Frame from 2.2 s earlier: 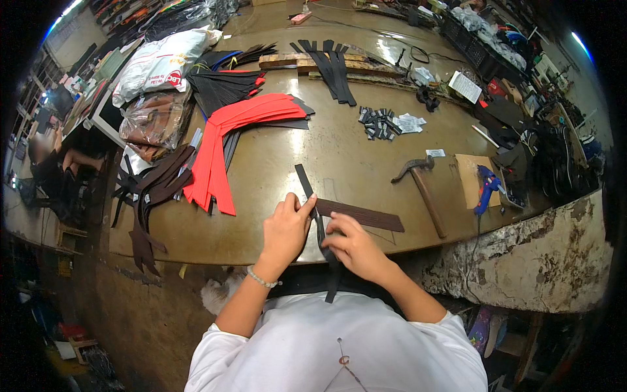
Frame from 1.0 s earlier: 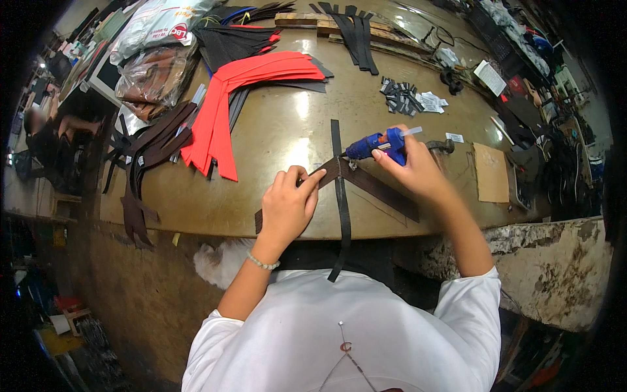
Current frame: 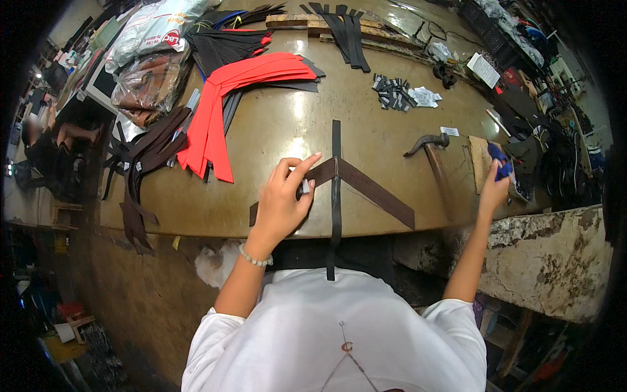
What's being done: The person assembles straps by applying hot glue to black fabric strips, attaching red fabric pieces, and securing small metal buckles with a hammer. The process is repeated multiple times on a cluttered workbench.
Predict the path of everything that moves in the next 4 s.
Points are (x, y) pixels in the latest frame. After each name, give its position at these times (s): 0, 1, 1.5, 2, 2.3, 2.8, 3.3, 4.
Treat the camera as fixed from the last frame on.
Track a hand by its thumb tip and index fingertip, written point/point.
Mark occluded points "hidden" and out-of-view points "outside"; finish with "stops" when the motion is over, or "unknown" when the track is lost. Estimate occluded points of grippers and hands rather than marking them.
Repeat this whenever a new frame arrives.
blue hot glue gun: (501, 162) (497, 174) stops
small white label: (306, 186) (338, 216) (344, 214) (342, 210) (340, 203) (338, 168) stops
left hand: (309, 185)/(319, 156) (327, 216)/(330, 205) (336, 211)/(336, 206) (333, 215)/(332, 209) (334, 209)/(327, 206) (334, 170)/(322, 170) (329, 166)/(318, 160) (328, 174)/(325, 166)
right hand: (496, 157)/(503, 165) (351, 210)/(340, 206) (353, 213)/(345, 203) (350, 211)/(347, 205) (346, 206)/(344, 202) (339, 169)/(349, 173) (339, 171)/(349, 176) (342, 175)/(351, 174)

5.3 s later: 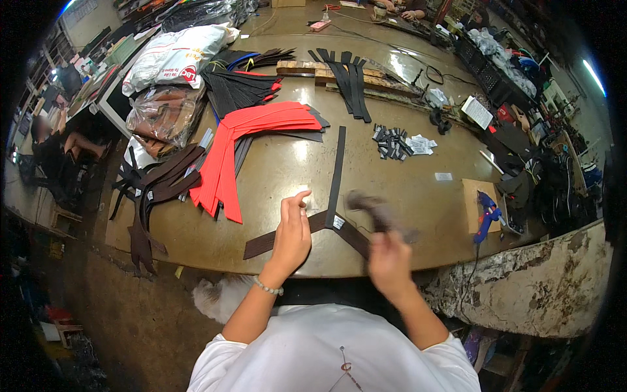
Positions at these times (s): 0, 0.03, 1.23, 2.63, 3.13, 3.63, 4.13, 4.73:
claw hammer: (380, 220) (358, 225) (447, 209) (448, 212) (449, 212) (449, 214) (449, 216) (449, 208)
brown V-shaped strap with black strip: (329, 220) (329, 220) (331, 218) (143, 203) (147, 194) stops
left hand: (303, 212)/(307, 195) (302, 212)/(306, 195) (324, 217)/(321, 211) (155, 216)/(128, 206) (147, 221)/(137, 203) outside outside outside
right hand: (370, 231)/(374, 226) (362, 232)/(367, 229) (445, 215)/(456, 215) (447, 215)/(458, 215) (445, 216)/(456, 216) (445, 216)/(455, 218) (445, 217)/(454, 217) (444, 205)/(456, 202)

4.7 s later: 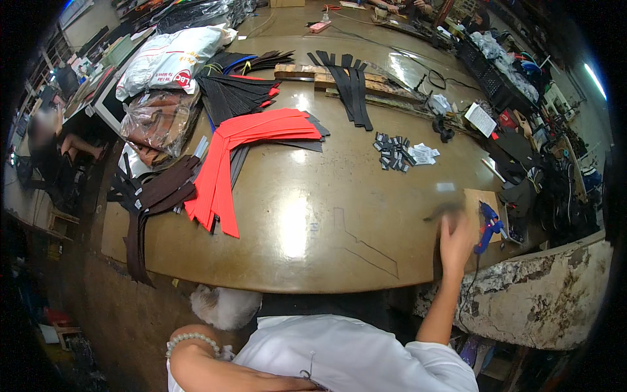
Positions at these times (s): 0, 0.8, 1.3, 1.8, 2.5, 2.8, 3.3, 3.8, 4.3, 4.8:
blue hot glue gun: (489, 224) (489, 224) (489, 224) (489, 224) (489, 224) (489, 223) (490, 200) (360, 219) (355, 201) (490, 202)
long black fabric strip: hidden (375, 127) (323, 208) (320, 209) (316, 200) (316, 207) (314, 209) (315, 205) (316, 205) (309, 212)
left hand: outside outside (319, 256)/(321, 259) (314, 270)/(312, 272) (319, 284)/(320, 272) (321, 296)/(321, 279) (321, 292)/(320, 276) (321, 292)/(320, 277) (321, 292)/(319, 276) (275, 238)/(271, 217)
right hand: (446, 216)/(458, 213) (377, 121)/(378, 122) (332, 265)/(329, 268) (322, 252)/(327, 258) (329, 157)/(335, 149) (468, 234)/(477, 238) (482, 204)/(492, 201) (357, 231)/(366, 202) (352, 215)/(358, 188) (485, 204)/(490, 202)

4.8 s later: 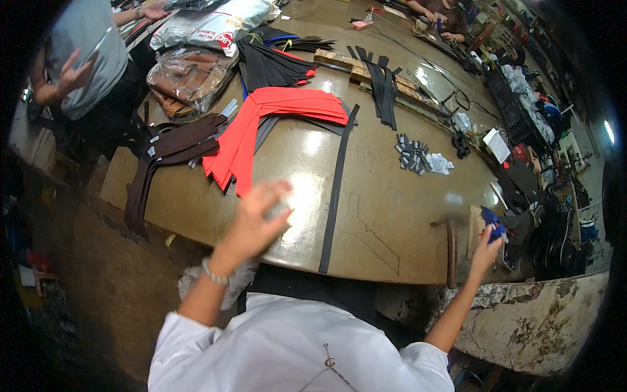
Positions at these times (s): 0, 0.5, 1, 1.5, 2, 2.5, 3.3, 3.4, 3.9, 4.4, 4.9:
blue hot glue gun: (492, 223) (487, 234) (485, 235) (485, 235) (485, 235) (489, 234) (374, 188) (375, 188) (373, 198) (453, 210) (491, 238)
red V-shaped fabric strap: hidden (253, 94) (380, 200) (336, 200) stops
left hand: (290, 209)/(290, 188) (253, 99)/(243, 97) (351, 207)/(363, 184) (325, 200)/(321, 192) (323, 203)/(323, 194) (322, 208)/(330, 200) (318, 204)/(318, 197) stops
right hand: (487, 224)/(492, 224) (477, 258)/(481, 259) (377, 214)/(395, 189) (343, 206)/(347, 197) (340, 208)/(343, 195) (483, 241)/(493, 252) (365, 203)/(384, 181) (366, 201)/(385, 180) (365, 211)/(384, 189) (447, 222)/(456, 219) (471, 216)/(471, 220)

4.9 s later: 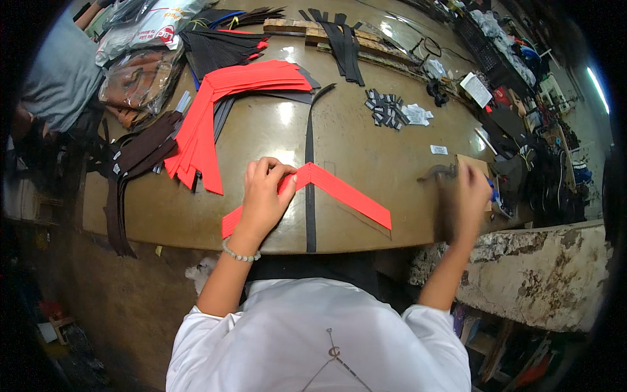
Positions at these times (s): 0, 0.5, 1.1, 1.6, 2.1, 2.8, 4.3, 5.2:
claw hammer: (441, 192) (441, 192) (441, 192) (441, 192) (441, 192) (441, 192) (440, 186) (371, 185)
long black fabric strip: (310, 157) (310, 157) (310, 157) (310, 157) (319, 178) (322, 167) (310, 163) (308, 160)
red V-shaped fabric strap: (311, 172) (311, 174) (314, 179) (317, 192) (316, 191) (320, 197) (322, 194) (318, 192)
small black and grey tag: hidden (380, 113) (345, 176) (323, 196) stops
left hand: (293, 180)/(291, 173) (294, 180)/(292, 173) (297, 186)/(297, 180) (299, 241)/(307, 226) (307, 213)/(309, 200) (316, 201)/(306, 185) (316, 202)/(316, 183) (308, 210)/(299, 194)
right hand: (460, 166)/(461, 170) (378, 118)/(381, 109) (351, 176)/(349, 167) (327, 197)/(327, 190) (325, 195)/(326, 188) (317, 181)/(321, 174) (430, 191)/(443, 176) (373, 202)/(381, 203)

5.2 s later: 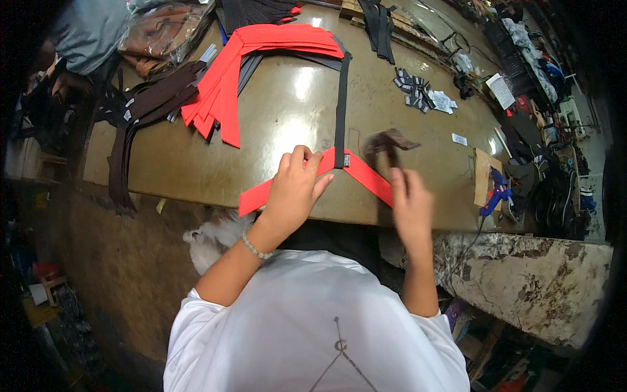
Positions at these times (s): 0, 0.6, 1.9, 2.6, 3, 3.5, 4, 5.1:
blue hot glue gun: (499, 192) (499, 192) (499, 192) (495, 194) (504, 190) (394, 139) (383, 154) (497, 189)
claw hammer: (393, 160) (447, 173) stops
long black fabric strip: (341, 118) (374, 134) (339, 161) (339, 174) (339, 169) (341, 168) (340, 172) (342, 166)
red V-shaped fabric strap: (339, 159) (351, 150) (339, 154) (340, 156) (339, 152) (341, 151) stops
left hand: (326, 176)/(319, 158) (350, 182)/(352, 184) (330, 155)/(331, 146) (327, 157)/(337, 134) (315, 173)/(323, 162) (319, 173)/(329, 156) (318, 171)/(330, 155) (297, 164)/(296, 161)
right hand: (393, 176)/(399, 180) (352, 153)/(344, 157) (349, 183)/(338, 166) (482, 202)/(503, 207) (496, 180)/(507, 185) (390, 152)/(405, 128) (382, 167)/(396, 142) (465, 137)/(465, 138)

